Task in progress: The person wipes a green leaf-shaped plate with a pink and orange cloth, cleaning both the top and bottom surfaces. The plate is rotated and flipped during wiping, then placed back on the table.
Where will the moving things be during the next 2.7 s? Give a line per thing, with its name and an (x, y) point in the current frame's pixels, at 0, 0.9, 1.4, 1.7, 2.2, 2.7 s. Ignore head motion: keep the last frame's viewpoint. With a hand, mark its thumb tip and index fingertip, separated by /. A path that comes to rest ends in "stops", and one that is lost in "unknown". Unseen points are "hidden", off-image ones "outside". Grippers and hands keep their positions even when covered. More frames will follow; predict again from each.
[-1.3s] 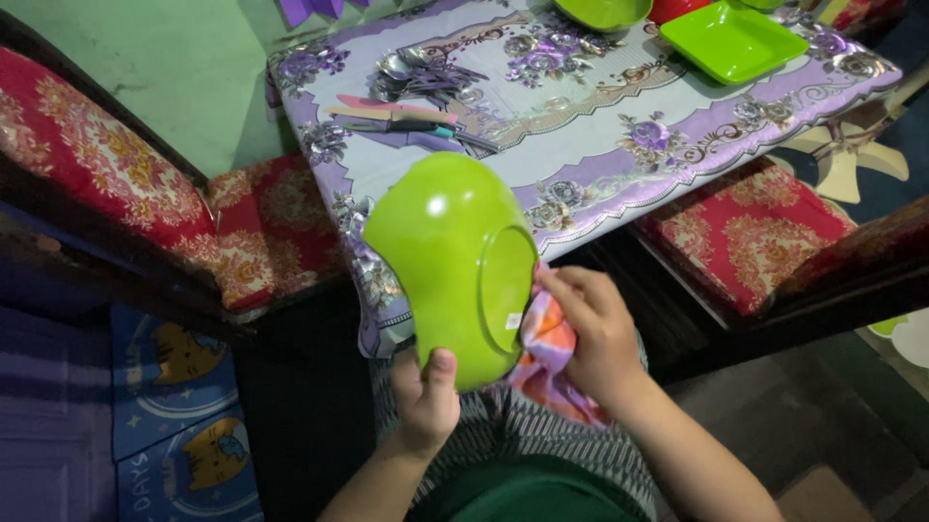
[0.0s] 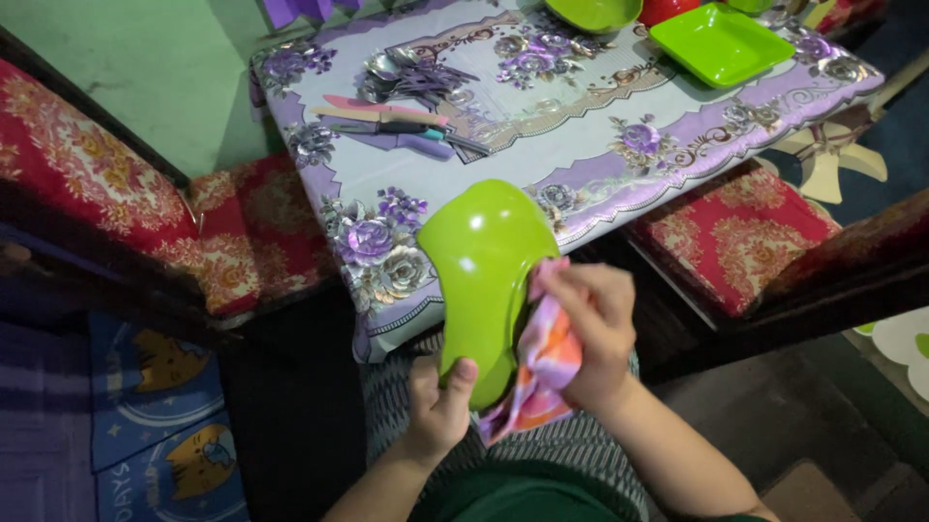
green leaf-shaped plate: (482, 287) (434, 268) (522, 305) (512, 295) (497, 336) (509, 352)
pink and orange cloth: (543, 355) (529, 377) (598, 333) (561, 337) (545, 328) (554, 338)
left hand: (466, 364)/(484, 356) (421, 357)/(430, 323) (483, 390)/(485, 385) (502, 378)/(498, 379) (507, 379)/(505, 377) (518, 390)/(499, 390)
right hand: (527, 332)/(540, 283) (520, 354)/(526, 320) (582, 309)/(593, 267) (533, 349)/(545, 289) (528, 378)/(521, 277) (527, 382)/(537, 287)

